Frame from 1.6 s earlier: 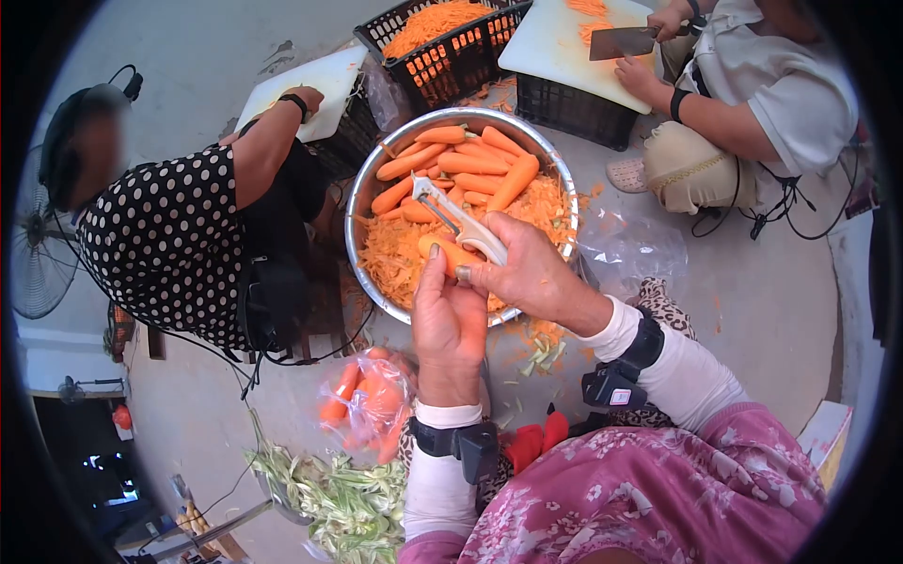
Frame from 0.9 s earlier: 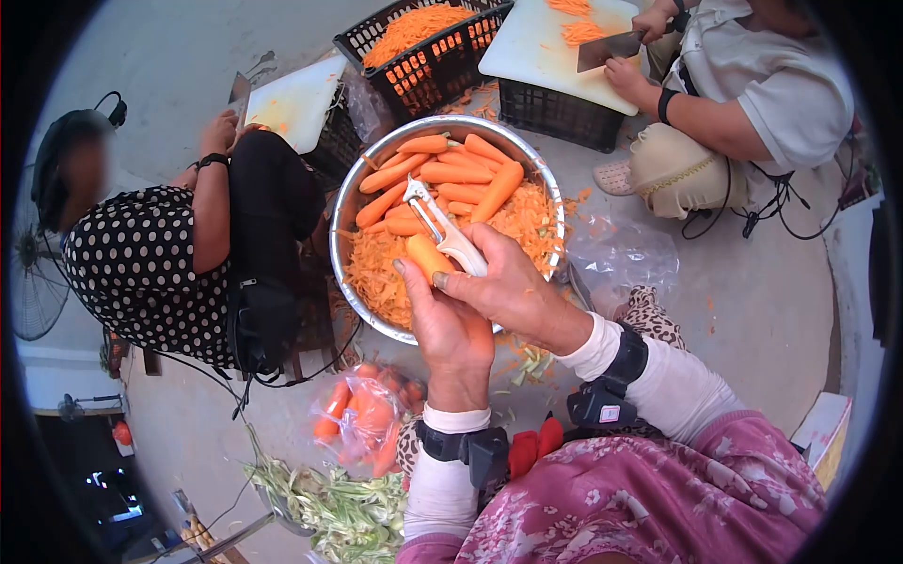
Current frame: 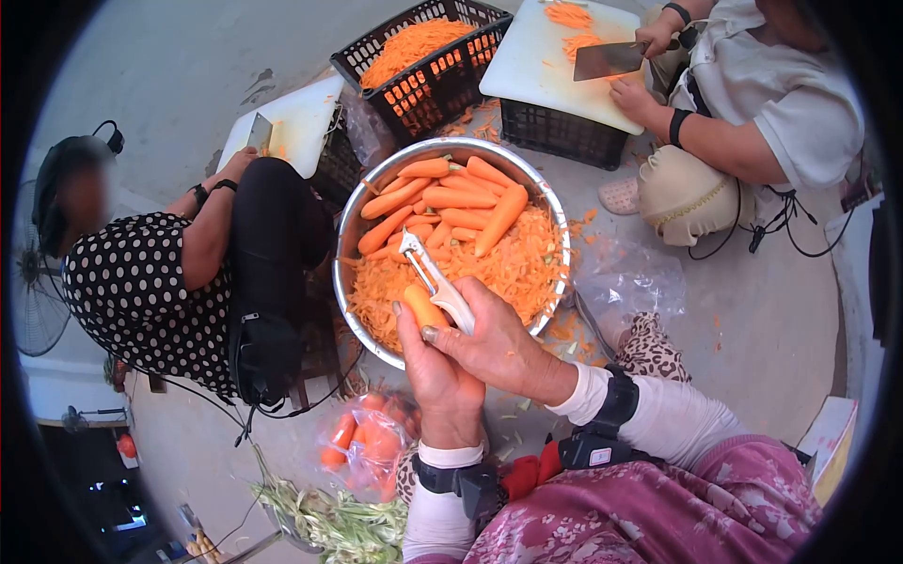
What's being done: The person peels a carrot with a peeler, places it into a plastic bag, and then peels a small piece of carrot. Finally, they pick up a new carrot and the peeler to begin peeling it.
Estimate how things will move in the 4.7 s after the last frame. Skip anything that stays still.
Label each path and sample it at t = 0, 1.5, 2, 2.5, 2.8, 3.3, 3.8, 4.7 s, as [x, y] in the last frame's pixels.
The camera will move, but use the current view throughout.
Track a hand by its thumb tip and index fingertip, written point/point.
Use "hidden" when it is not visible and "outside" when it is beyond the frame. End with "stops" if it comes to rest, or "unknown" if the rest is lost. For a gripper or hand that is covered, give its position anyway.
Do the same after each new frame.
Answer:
white vegetable peeler: [436, 281] [445, 262] [437, 275] [426, 297] [444, 301] [520, 279] [506, 251] [500, 269]
short peeled carrot piece: [426, 310] [425, 297] [421, 313] [421, 334] [448, 346] [521, 334] [530, 318] [520, 301]
left hand: [396, 309]/[433, 281] [383, 309]/[416, 273] [382, 314]/[398, 288] [370, 327]/[397, 312] [394, 333]/[429, 325] [485, 331]/[506, 327] [554, 344]/[553, 324] [556, 338]/[561, 335]
right hand: [430, 333]/[444, 303] [436, 310]/[437, 285] [442, 303]/[437, 303] [435, 329]/[434, 319] [453, 337]/[452, 323] [529, 318]/[528, 302] [516, 301]/[521, 279] [501, 299]/[504, 276]

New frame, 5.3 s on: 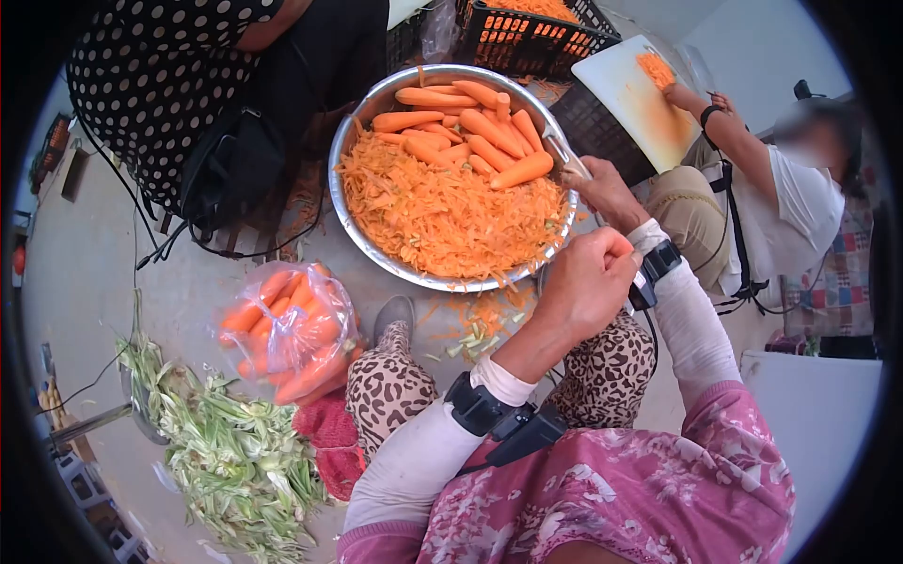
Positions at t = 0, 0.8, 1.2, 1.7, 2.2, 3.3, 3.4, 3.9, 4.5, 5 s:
white vegetable peeler: [571, 159] [545, 194] [483, 157] [490, 161] [513, 190] [500, 259] [499, 264] hidden hidden [483, 296]
left hand: [633, 258]/[625, 262] [624, 253]/[613, 260] [593, 224]/[584, 219] [509, 173]/[491, 154] [518, 175]/[475, 142] [430, 152]/[422, 135] [446, 163]/[435, 139] [563, 242]/[534, 165] [583, 259]/[559, 181] [588, 267]/[577, 204]
right hand: [566, 181]/[570, 182] [560, 215]/[567, 213] [503, 190]/[511, 203] [509, 204]/[496, 209] [539, 222]/[520, 238] [526, 282]/[532, 277] [528, 288]/[532, 283] [522, 313]/[518, 304] [496, 302]/[488, 285] [508, 332]/[500, 285]

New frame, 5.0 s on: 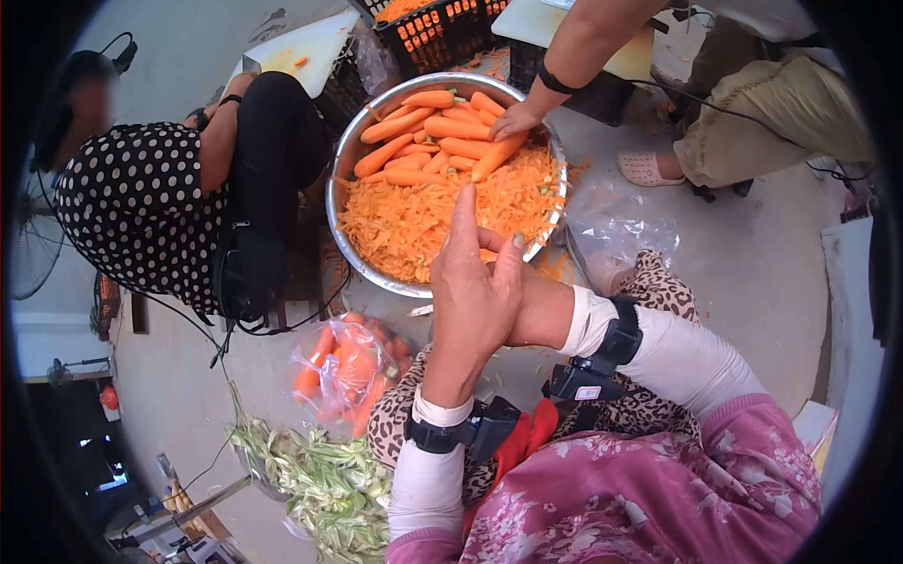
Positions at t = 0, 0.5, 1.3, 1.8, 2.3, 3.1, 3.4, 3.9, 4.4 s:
white vegetable peeler: [423, 310] [427, 317] [423, 284] [426, 262] [438, 265] [438, 264] [428, 271] [436, 267] [440, 266]
left hand: [510, 244]/[466, 188] [518, 250]/[493, 214] [515, 214]/[489, 186] [522, 193]/[495, 165] [513, 199]/[486, 179] [511, 205]/[500, 207] [503, 209]/[493, 209] [510, 207]/[497, 208] [514, 206]/[499, 206]
right hand: [464, 334]/[436, 295] [470, 336]/[449, 306] [448, 292]/[437, 243] [461, 286]/[442, 238] [469, 281]/[455, 255] [507, 280]/[484, 245] [495, 277]/[475, 247] [501, 270]/[484, 247] [509, 259]/[481, 246]

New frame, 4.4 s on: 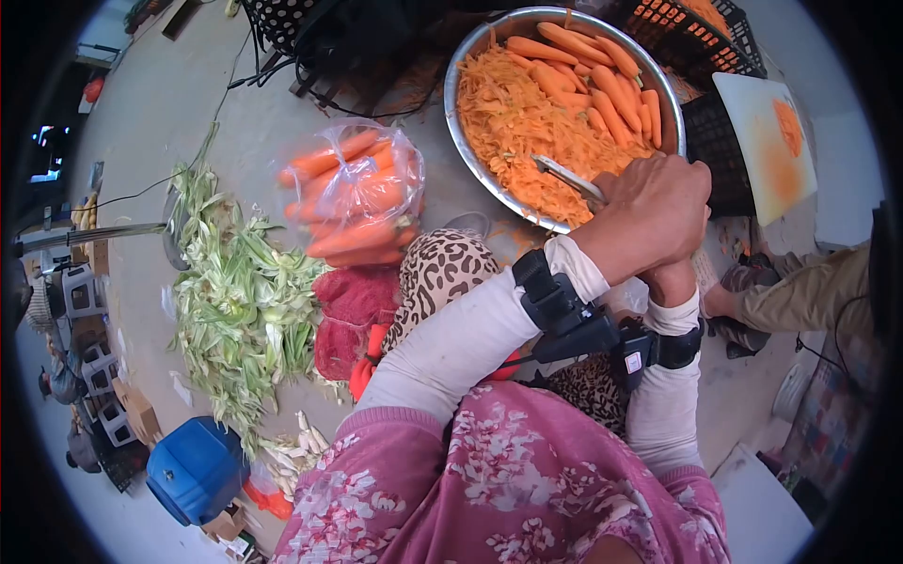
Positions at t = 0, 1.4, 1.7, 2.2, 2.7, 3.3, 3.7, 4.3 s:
white vegetable peeler: [574, 180] [579, 180] [580, 177] [574, 176] [574, 175] [588, 176] [592, 176] [582, 179]
left hand: [693, 210]/[678, 195] [315, 116]/[306, 107] [334, 155]/[334, 144] [344, 197]/[343, 193] [353, 192]/[347, 192] [345, 200]/[339, 195] [351, 196]/[344, 183] [329, 196]/[312, 182]
right hand: [637, 233]/[618, 201] [613, 219]/[611, 207] [615, 217]/[613, 208] [608, 215]/[606, 208] stops

